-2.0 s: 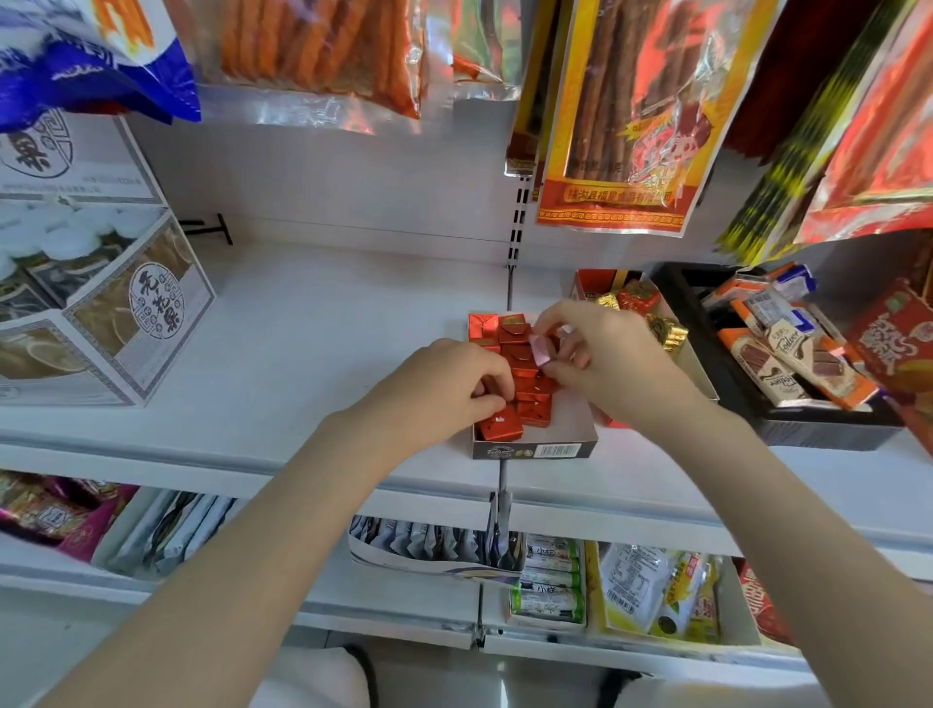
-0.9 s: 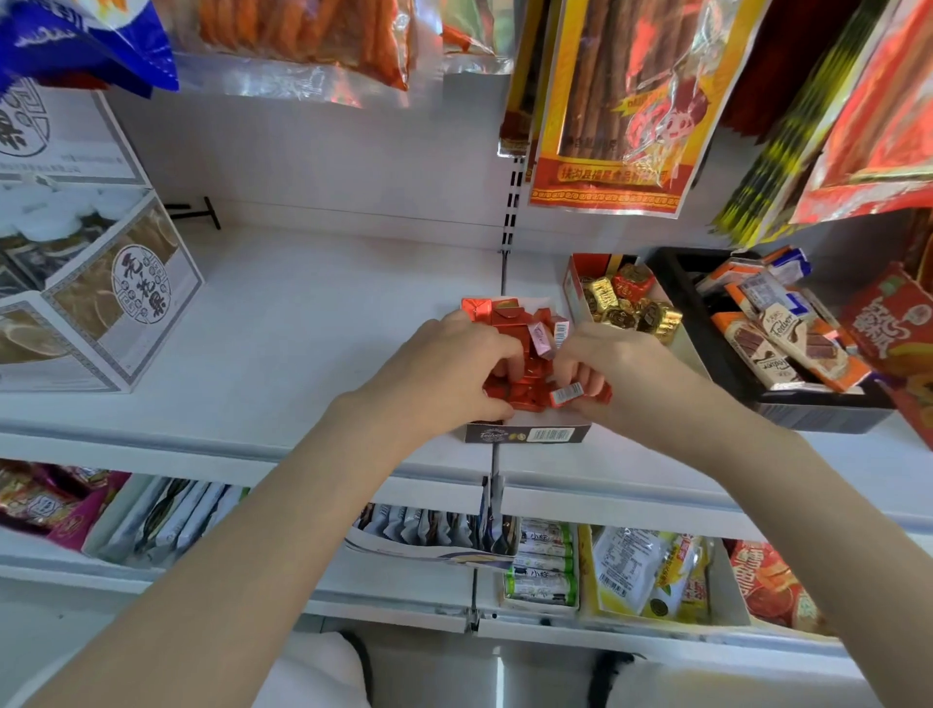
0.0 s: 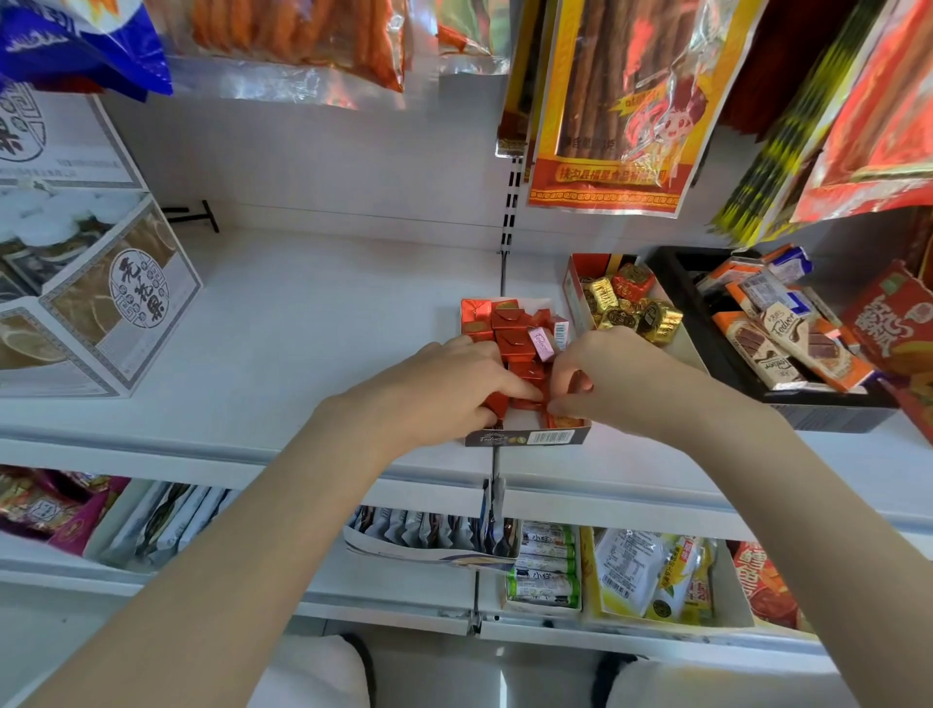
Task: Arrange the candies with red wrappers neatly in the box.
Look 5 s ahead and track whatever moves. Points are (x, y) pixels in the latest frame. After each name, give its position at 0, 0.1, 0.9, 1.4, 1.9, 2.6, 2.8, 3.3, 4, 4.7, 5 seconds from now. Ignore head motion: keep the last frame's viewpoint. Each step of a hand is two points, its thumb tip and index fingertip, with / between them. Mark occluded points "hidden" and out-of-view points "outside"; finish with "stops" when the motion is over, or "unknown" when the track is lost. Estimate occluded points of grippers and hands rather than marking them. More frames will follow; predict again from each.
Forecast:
red square candy with gold seal: hidden hidden (523, 394) (527, 396) (517, 397) (518, 400) (506, 397) (514, 407) (523, 416) stops
red square candy with gold seal: hidden hidden hidden hidden hidden hidden (541, 361) (525, 342) (578, 349) (567, 358) (541, 371)
left hand: (499, 407)/(554, 389) (500, 405)/(556, 389) (514, 333)/(528, 313) (512, 382)/(552, 365) (499, 381)/(552, 369) (521, 405)/(506, 392) (525, 404)/(500, 372) (524, 373)/(503, 361) (516, 364)/(526, 368) (520, 356)/(533, 361) (507, 399)/(530, 387)
right hand: (539, 394)/(543, 404) (541, 395)/(541, 404) (513, 362)/(524, 338) (548, 390)/(547, 390) (539, 401)/(528, 392) (533, 376)/(513, 348) (516, 387)/(496, 355) (522, 336)/(527, 336) (590, 337)/(572, 317) (584, 337)/(557, 331) (558, 345)/(536, 348)

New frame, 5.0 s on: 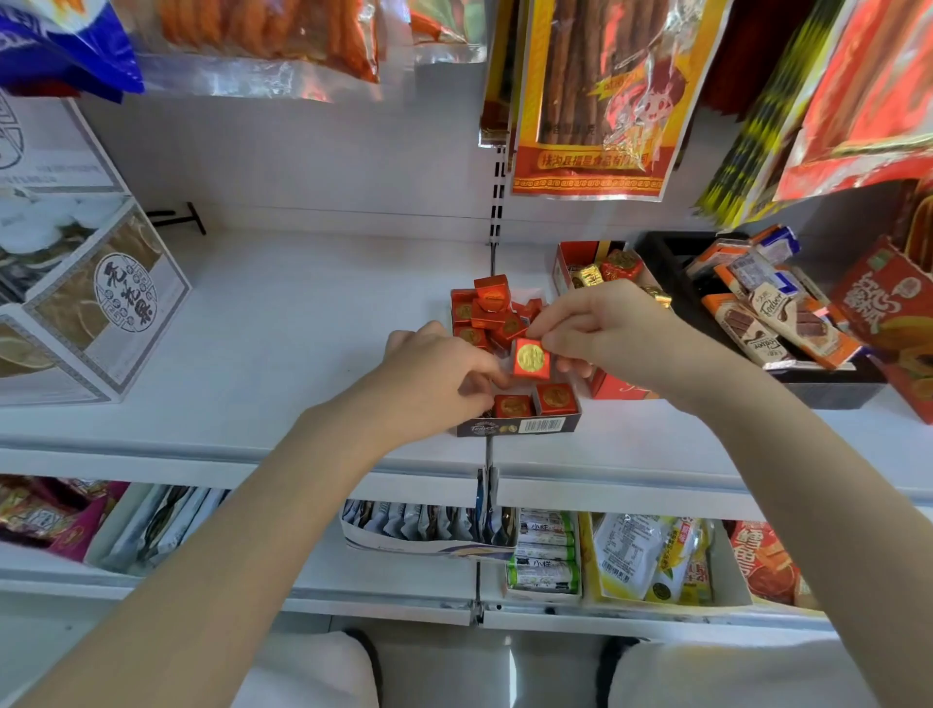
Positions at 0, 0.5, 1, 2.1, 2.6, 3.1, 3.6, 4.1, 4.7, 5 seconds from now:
pink square candy with gold seal: (533, 345) (533, 345) (533, 345) (533, 345) (533, 345) (523, 345) (516, 345) (477, 410) stops
red square candy with gold seal: (531, 359) (564, 352) (563, 368) (573, 373) (588, 357) (566, 358) (545, 360) (525, 361) stops
left hand: (498, 389)/(521, 377) (503, 389)/(518, 363) (518, 398)/(520, 386) (499, 408)/(526, 401) (511, 405)/(527, 390) (487, 350)/(503, 331) (472, 377)/(473, 334) (447, 364)/(470, 345) (468, 381)/(485, 398) (467, 383)/(484, 398)
right hand: (547, 333)/(525, 337) (531, 362)/(517, 373) (555, 370)/(545, 342) (542, 389)/(538, 392) (558, 368)/(535, 369) (525, 344)/(533, 329) (504, 359)/(497, 327) (504, 337)/(483, 348) (541, 329)/(539, 305) (540, 344)/(533, 307)

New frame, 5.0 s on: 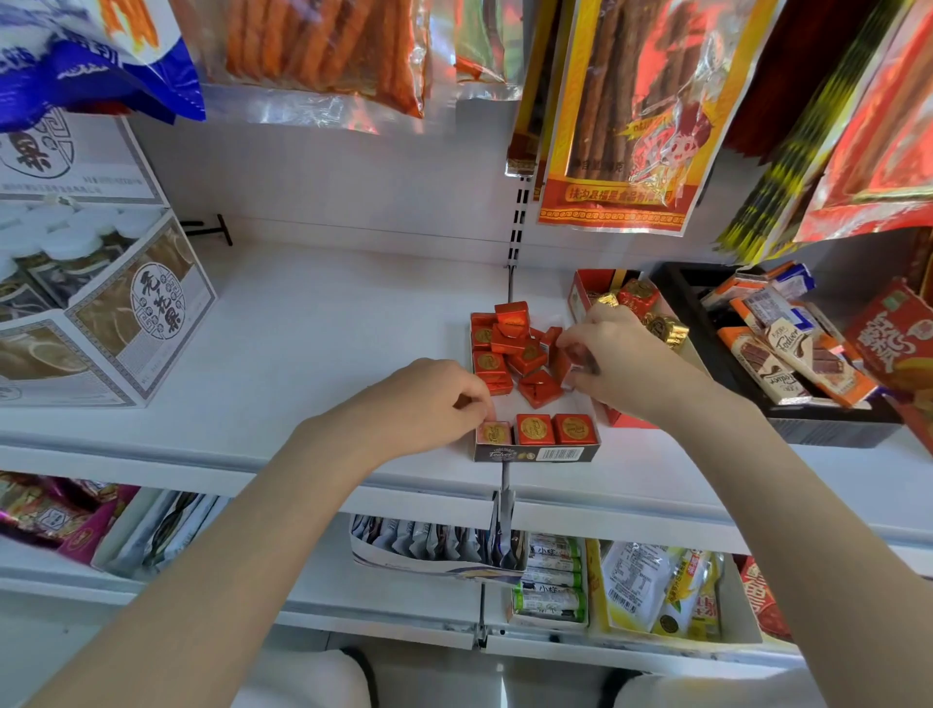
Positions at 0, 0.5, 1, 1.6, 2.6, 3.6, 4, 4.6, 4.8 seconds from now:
pink square candy with gold seal: (494, 432) (492, 413) (495, 425) stops
red square candy with gold seal: (541, 388) hidden hidden (534, 389) (556, 399) stops
left hand: (486, 404)/(501, 420) (472, 384)/(493, 383) (485, 416)/(492, 412) (508, 425)/(497, 423) (496, 388)/(506, 391) (480, 387)/(492, 383) (470, 388)/(487, 384) stops
right hand: (558, 369)/(551, 332) (484, 430)/(490, 402) (493, 426)/(487, 407) (531, 382)/(525, 358) (545, 378)/(543, 383) (526, 356)/(516, 324) (533, 360)/(520, 320) (560, 398)/(544, 382) (544, 372)/(515, 396)

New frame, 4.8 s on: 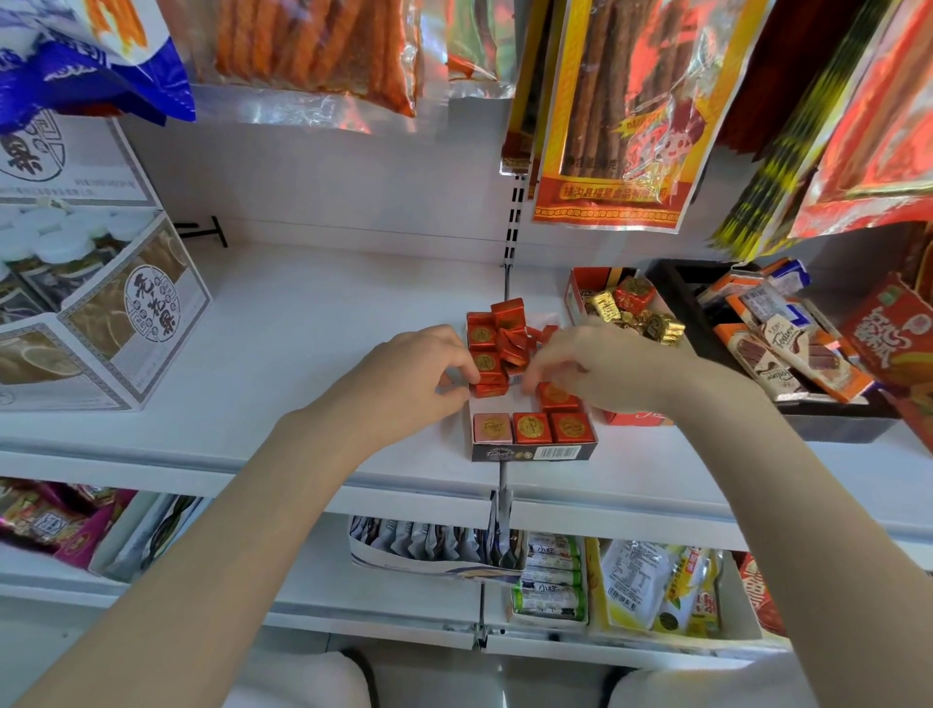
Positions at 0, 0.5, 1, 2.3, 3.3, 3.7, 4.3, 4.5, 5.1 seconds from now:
red square candy with gold seal: hidden (513, 349) (517, 362) (615, 353) (536, 393) (531, 408) stops
left hand: (470, 389)/(485, 383) (463, 385)/(484, 378) (463, 384)/(483, 375) (513, 366)/(509, 379) (504, 389)/(525, 368) (512, 389)/(528, 380) (506, 380)/(540, 377) (505, 374)/(539, 365) (492, 419)/(478, 428)
right hand: (542, 371)/(512, 396) (502, 352)/(473, 335) (489, 384)/(482, 352) (594, 355)/(591, 339) (527, 386)/(514, 374) (567, 362)/(535, 363) (606, 327)/(560, 336) (575, 335)/(539, 329) (511, 370)/(505, 341)

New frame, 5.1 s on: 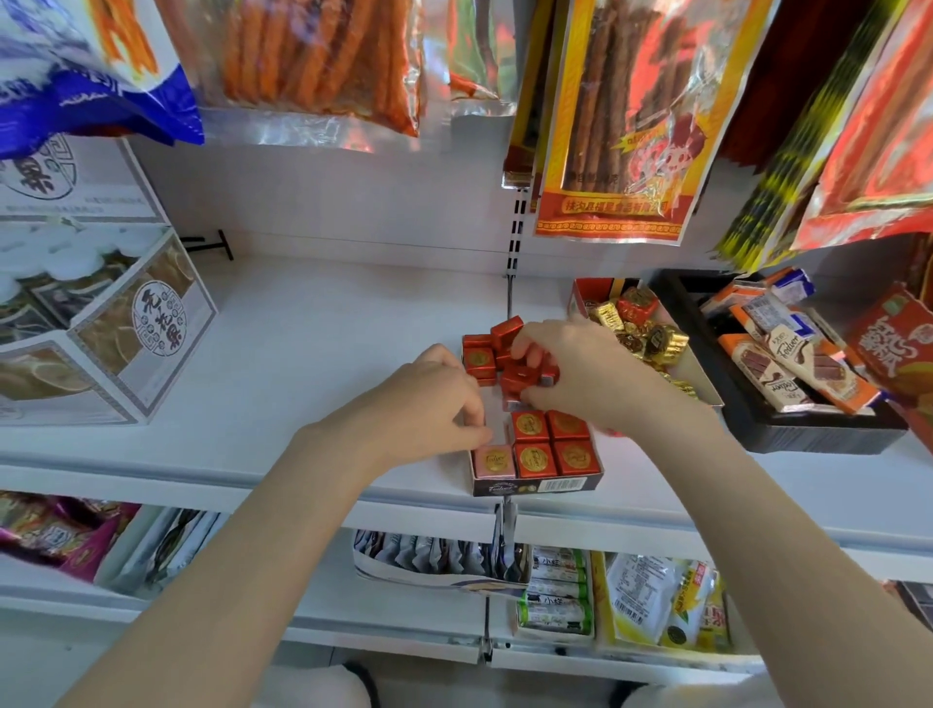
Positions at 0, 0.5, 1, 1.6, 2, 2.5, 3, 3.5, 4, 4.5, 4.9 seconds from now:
pink square candy with gold seal: hidden (515, 398) (486, 409) (490, 425) (487, 429) (488, 437) hidden hidden hidden hidden hidden
red square candy with gold seal: (522, 377) (564, 383) (560, 387) (561, 388) (560, 386) (566, 363) (551, 397) (551, 397) (551, 397) (557, 401) (540, 399)
red square candy with gold seal: hidden hidden hidden hidden hidden hidden (554, 362) (554, 363) (555, 373) (582, 349) (586, 351)
left hand: (495, 431)/(481, 440) (514, 398)/(531, 365) (496, 413)/(505, 388) (500, 418)/(520, 387) (494, 426)/(511, 416) (521, 427)/(509, 416) (543, 415)/(541, 387) (554, 413)/(538, 357) (553, 412)/(546, 360) (572, 415)/(574, 380) (539, 380)/(548, 386)
right hand: (514, 382)/(508, 352) (569, 369)/(555, 363) (565, 370)/(547, 362) (569, 369)/(550, 362) (568, 366)/(549, 360) (573, 341)/(554, 336) (566, 351)/(544, 344) (556, 361)/(536, 345) (554, 378)/(550, 350) (582, 347)/(573, 324) (587, 346)/(576, 327)

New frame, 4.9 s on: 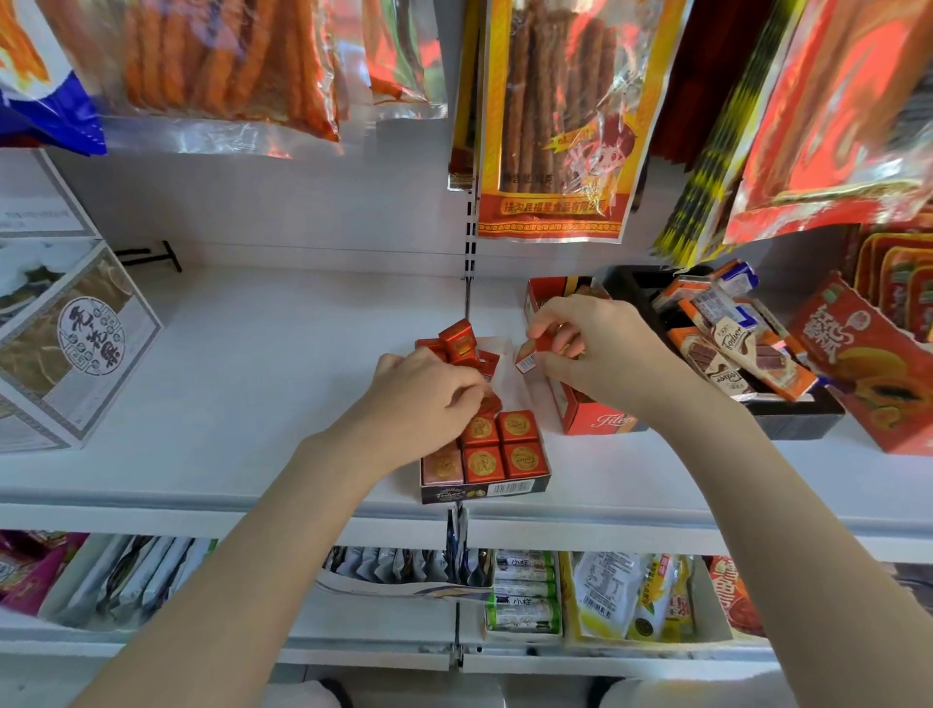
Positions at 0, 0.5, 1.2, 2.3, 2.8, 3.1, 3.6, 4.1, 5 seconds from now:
red square candy with gold seal: (488, 401) (508, 402) stops
red square candy with gold seal: (534, 352) (517, 359) hidden (490, 352) (472, 406) (472, 406) (474, 405) (473, 400) (476, 409)
red square candy with gold seal: (484, 363) (484, 363) (484, 363) (484, 363) (479, 376) (484, 375) (517, 352) (530, 351) (476, 386)
left hand: (487, 383)/(499, 388) (476, 390)/(500, 369) (475, 397)/(497, 357) (430, 395)/(453, 378) (437, 398)/(460, 374) (455, 399)/(476, 373) (478, 388)/(501, 372) (486, 382)/(494, 372) (415, 384)/(451, 411)
right hand: (533, 346)/(523, 328) (507, 371)/(502, 338) (520, 365)/(490, 365) (473, 367)/(474, 339) (479, 368)/(476, 358) (475, 374)/(472, 351) (506, 356)/(503, 325) (521, 353)/(517, 322) (468, 389)/(456, 348)

